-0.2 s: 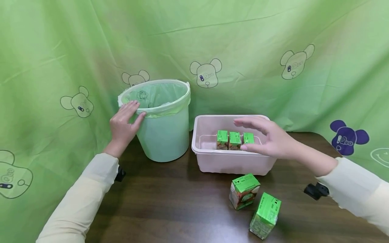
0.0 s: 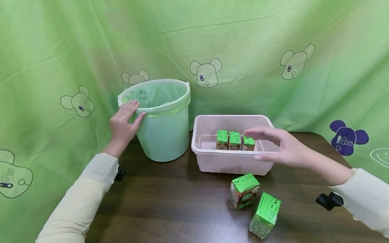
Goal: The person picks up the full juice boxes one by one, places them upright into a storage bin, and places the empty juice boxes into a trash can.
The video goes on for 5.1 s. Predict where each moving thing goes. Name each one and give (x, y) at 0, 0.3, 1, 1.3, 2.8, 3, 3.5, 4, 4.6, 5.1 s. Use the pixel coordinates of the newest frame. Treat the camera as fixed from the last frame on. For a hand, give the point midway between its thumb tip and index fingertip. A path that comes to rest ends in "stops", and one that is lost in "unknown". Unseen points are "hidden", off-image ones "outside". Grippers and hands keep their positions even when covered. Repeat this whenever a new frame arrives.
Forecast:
green juice box: (265, 216) (265, 216) (265, 216) (265, 216) (267, 220) (267, 220) (267, 220) (267, 220) (266, 220) (276, 213)
right hand: (260, 144) (272, 157) (283, 185) (285, 191) (280, 203) (278, 205) (277, 209) (277, 211) (278, 216) (288, 204)

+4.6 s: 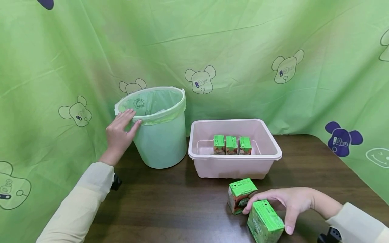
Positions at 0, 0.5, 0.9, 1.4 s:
green juice box: (265, 222) (274, 214) (275, 186) hidden
right hand: (276, 218) (286, 205) (287, 178) unknown

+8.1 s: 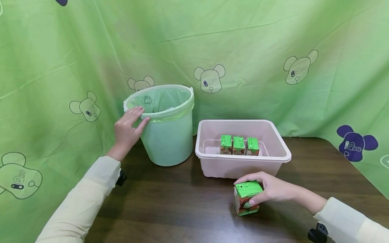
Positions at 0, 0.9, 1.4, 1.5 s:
red and green juice box: (248, 198) (239, 173) (227, 144) hidden
right hand: (253, 193) (247, 166) (235, 136) unknown

